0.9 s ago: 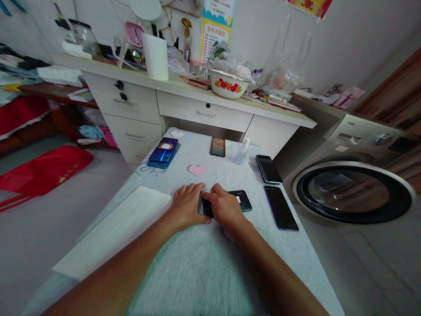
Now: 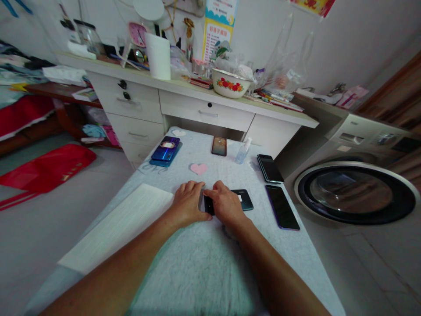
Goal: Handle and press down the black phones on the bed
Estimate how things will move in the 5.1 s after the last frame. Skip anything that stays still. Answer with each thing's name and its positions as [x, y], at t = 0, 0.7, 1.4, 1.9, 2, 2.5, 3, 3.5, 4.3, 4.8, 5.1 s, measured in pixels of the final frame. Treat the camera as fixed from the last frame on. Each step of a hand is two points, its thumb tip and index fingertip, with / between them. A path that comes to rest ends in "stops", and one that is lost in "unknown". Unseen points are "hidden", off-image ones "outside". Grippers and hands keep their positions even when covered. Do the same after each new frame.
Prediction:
small orange wiping cloth: [205, 192] [215, 202] [209, 202] [225, 192] [223, 193] [211, 203] [230, 195] [229, 198] [208, 208] stops
right hand: [210, 198]/[203, 195] [223, 203]/[212, 202] [213, 207]/[207, 204] [229, 197]/[222, 195] [227, 198]/[220, 196] [216, 210]/[210, 204] [235, 200]/[228, 196] [234, 205]/[227, 200] [212, 212]/[208, 211] [211, 215]/[204, 218] [210, 213]/[205, 215]

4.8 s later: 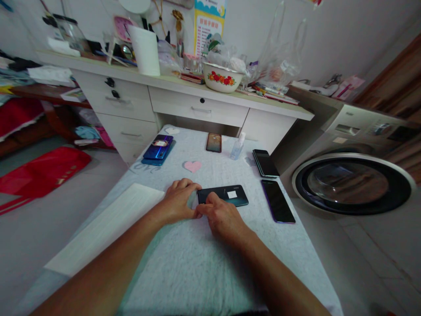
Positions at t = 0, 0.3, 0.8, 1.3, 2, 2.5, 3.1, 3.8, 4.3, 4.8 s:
small orange wiping cloth: [200, 210] [200, 207] [201, 212] [200, 211] [201, 214] [205, 209] [208, 205] [208, 199] [201, 205] [204, 207]
right hand: [204, 212]/[198, 215] [203, 210]/[199, 212] [208, 214]/[197, 218] [204, 214]/[197, 216] [206, 216]/[196, 220] [210, 210]/[202, 212] [212, 208]/[205, 207] [212, 202]/[206, 202] [204, 209]/[199, 212] [209, 208]/[201, 210]

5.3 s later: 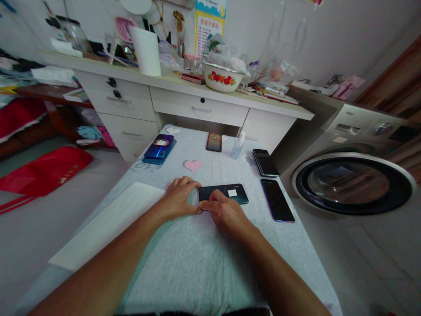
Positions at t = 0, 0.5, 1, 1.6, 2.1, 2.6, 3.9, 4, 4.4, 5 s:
small orange wiping cloth: [203, 205] [214, 199] [205, 202] [213, 199] [210, 202] [215, 202] [226, 194] [228, 193] [235, 190] [224, 193]
right hand: [209, 209]/[200, 210] [219, 202]/[210, 201] [211, 207]/[203, 205] [223, 206]/[211, 200] [216, 209]/[208, 206] [224, 211]/[211, 203] [234, 204]/[223, 193] [236, 202]/[226, 192] [241, 198]/[233, 190] [229, 201]/[221, 194]

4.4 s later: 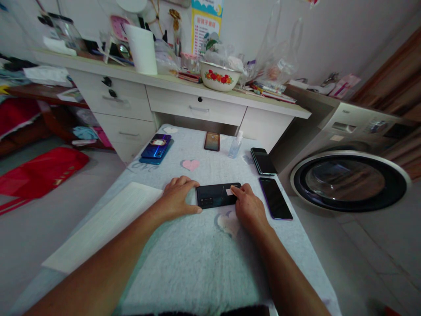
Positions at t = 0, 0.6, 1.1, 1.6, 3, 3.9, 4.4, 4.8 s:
small orange wiping cloth: [234, 189] [222, 192] [226, 190] [235, 186] [246, 191] [244, 186] [247, 192] [241, 193]
right hand: [239, 197]/[231, 189] [227, 200]/[219, 193] [233, 197]/[223, 189] [240, 193]/[232, 186] [249, 193]/[243, 192] [248, 191]/[240, 188] [248, 193]/[244, 194] [244, 196]/[238, 195]

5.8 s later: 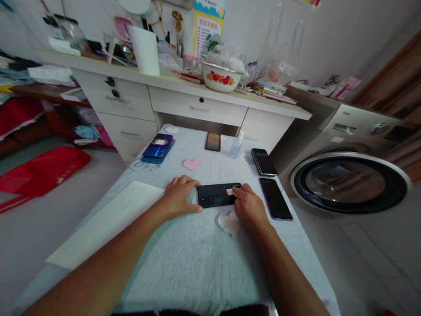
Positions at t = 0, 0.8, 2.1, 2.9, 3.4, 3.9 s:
small orange wiping cloth: [236, 191] [216, 200] [224, 200] [218, 205] [226, 203] [218, 204]
right hand: [239, 198]/[232, 194] [221, 206]/[212, 201] [230, 207]/[220, 204] [226, 212]/[217, 211] [229, 207]/[222, 206] [221, 207]/[216, 209]

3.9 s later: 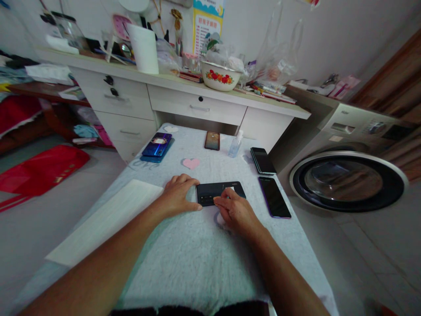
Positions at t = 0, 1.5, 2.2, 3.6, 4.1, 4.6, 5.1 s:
small orange wiping cloth: [217, 202] [220, 203] [244, 197] [216, 203] [204, 203] [202, 204] [225, 200]
right hand: [220, 205]/[215, 207] [222, 203]/[217, 205] [244, 197]/[242, 201] [216, 203]/[214, 205] [205, 205]/[205, 207] [203, 205]/[203, 208] [225, 201]/[224, 202]

